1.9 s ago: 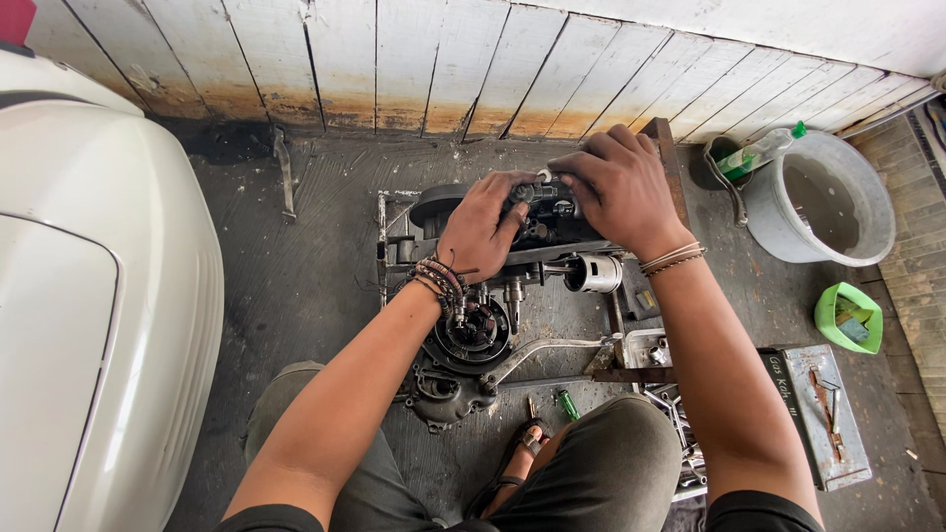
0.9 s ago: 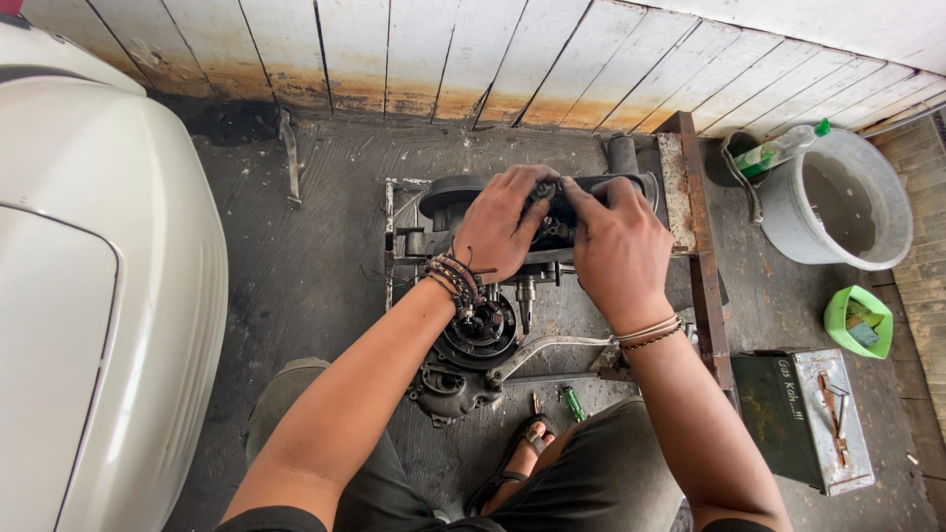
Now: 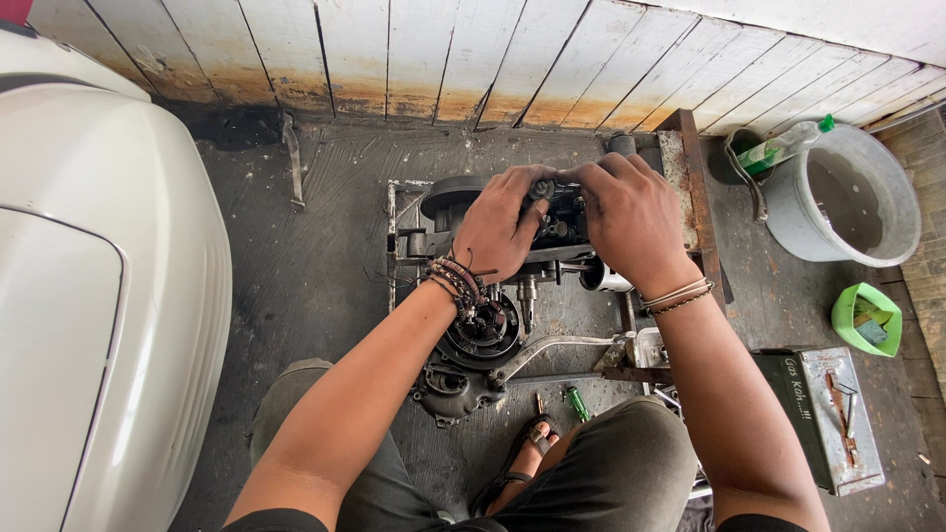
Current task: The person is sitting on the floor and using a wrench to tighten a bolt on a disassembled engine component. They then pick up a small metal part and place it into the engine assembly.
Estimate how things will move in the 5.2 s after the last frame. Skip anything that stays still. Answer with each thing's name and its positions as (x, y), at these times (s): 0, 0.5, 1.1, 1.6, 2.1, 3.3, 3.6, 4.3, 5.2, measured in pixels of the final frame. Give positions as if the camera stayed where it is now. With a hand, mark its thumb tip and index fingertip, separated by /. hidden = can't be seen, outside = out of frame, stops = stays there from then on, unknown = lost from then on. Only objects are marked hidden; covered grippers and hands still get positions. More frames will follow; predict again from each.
right hand: (585, 190)/(571, 181) (586, 184)/(577, 176) (580, 169)/(572, 172) (600, 181)/(585, 175) (584, 201)/(569, 184) (584, 171)/(567, 173) (585, 170)/(568, 174) (590, 203)/(570, 187) (589, 178)/(569, 182)

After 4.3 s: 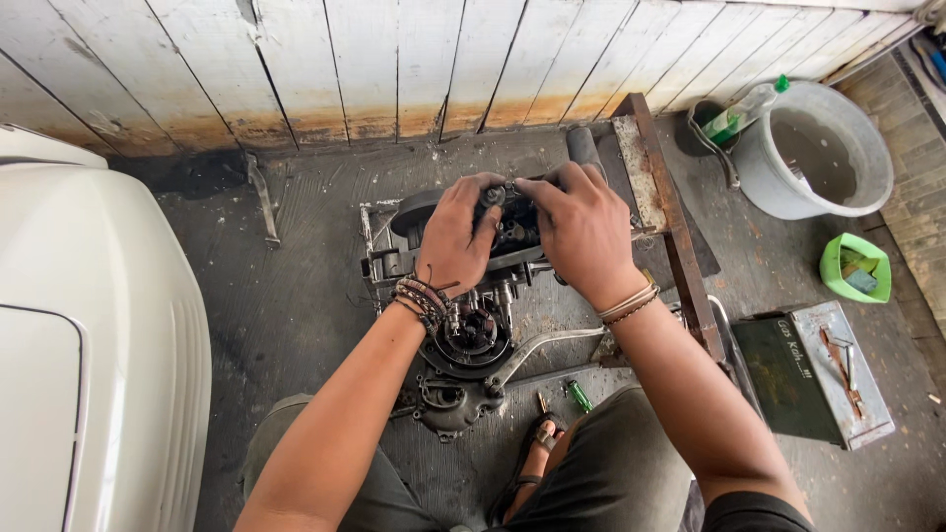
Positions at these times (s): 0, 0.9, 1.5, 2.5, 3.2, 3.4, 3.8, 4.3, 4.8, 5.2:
right hand: (543, 203)/(520, 190) (538, 178)/(520, 185) (547, 173)/(532, 172) (528, 212)/(511, 192) (541, 190)/(512, 188) (538, 183)/(514, 186) (536, 176)/(515, 181) (540, 195)/(522, 187) (537, 213)/(511, 193) (545, 189)/(515, 187)

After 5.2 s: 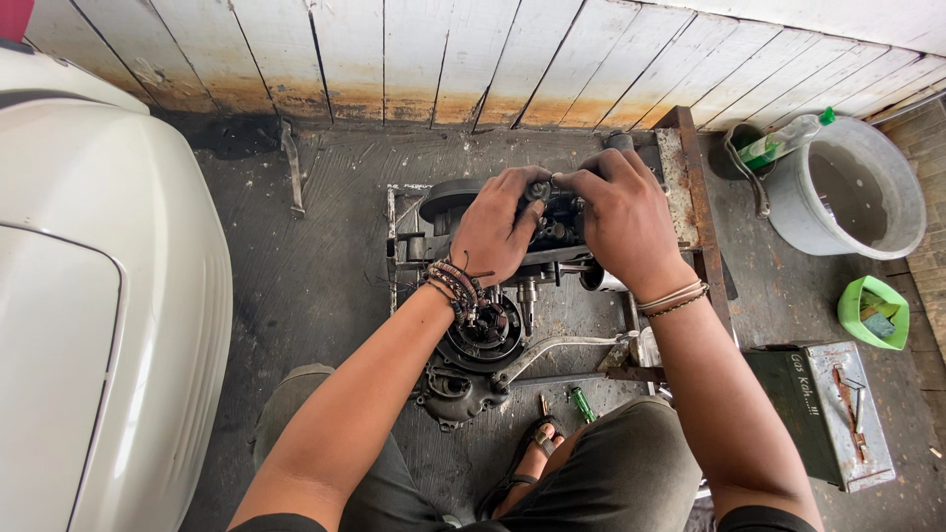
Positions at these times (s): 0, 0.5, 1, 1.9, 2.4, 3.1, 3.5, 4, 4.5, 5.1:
right hand: (590, 190)/(559, 185) (585, 176)/(563, 179) (599, 182)/(573, 177) (573, 214)/(556, 187) (581, 187)/(560, 188) (590, 194)/(575, 189) (585, 227)/(558, 198) (577, 215)/(559, 188) (586, 187)/(565, 186) (596, 185)/(574, 180)

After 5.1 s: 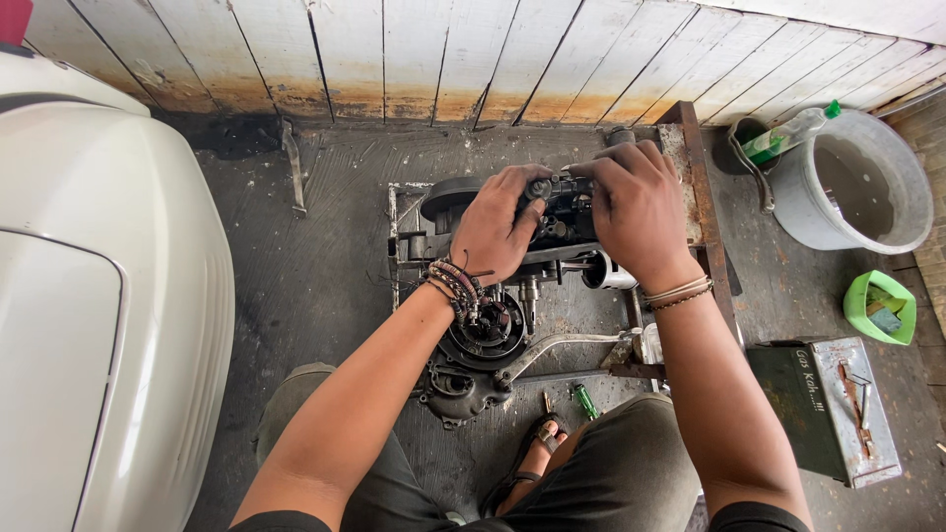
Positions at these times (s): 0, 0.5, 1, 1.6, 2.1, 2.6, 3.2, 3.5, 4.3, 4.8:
right hand: (599, 182)/(576, 177) (588, 210)/(566, 195) (579, 219)/(557, 187) (595, 181)/(572, 184) (597, 175)/(574, 175) (600, 195)/(575, 184) (578, 217)/(559, 187) (586, 202)/(562, 187) (606, 180)/(578, 181) (589, 212)/(566, 193)

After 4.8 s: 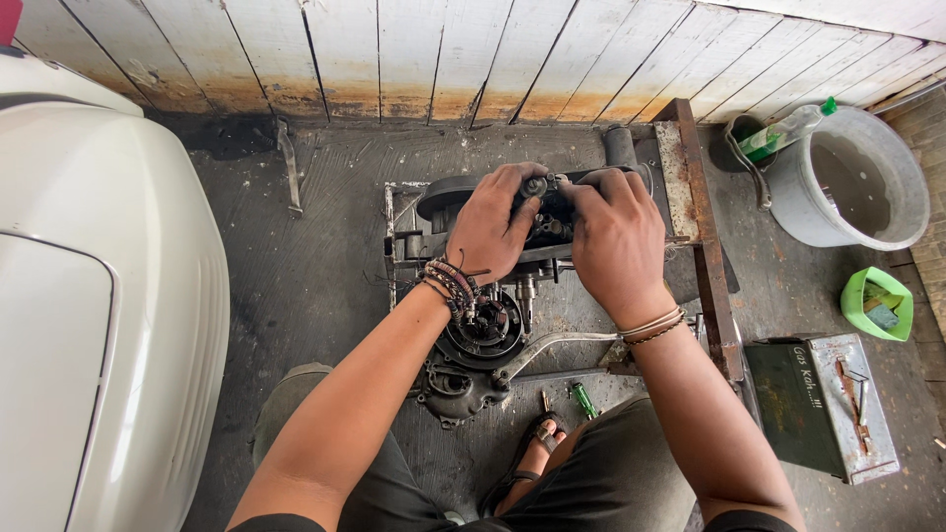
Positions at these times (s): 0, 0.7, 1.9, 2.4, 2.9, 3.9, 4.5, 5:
right hand: (585, 210)/(561, 191) (591, 187)/(564, 178) (589, 205)/(561, 186) (583, 218)/(554, 186) (589, 183)/(561, 180) (581, 202)/(562, 192) (572, 202)/(550, 190) (593, 195)/(557, 188)

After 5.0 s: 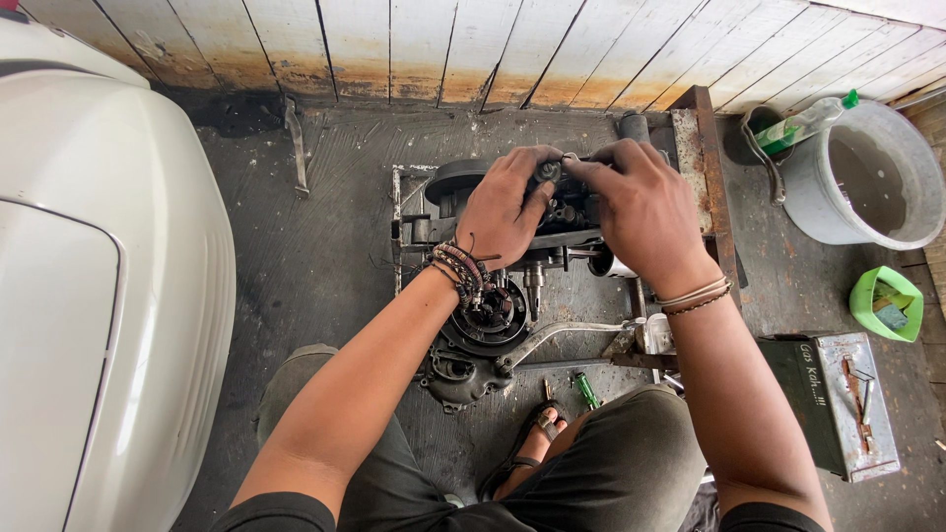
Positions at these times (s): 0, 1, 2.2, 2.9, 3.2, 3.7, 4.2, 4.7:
right hand: (609, 182)/(572, 174) (602, 202)/(576, 181) (604, 197)/(575, 168) (613, 170)/(587, 160) (602, 185)/(586, 175) (584, 206)/(571, 173) (605, 170)/(583, 161) (576, 162)/(579, 150)

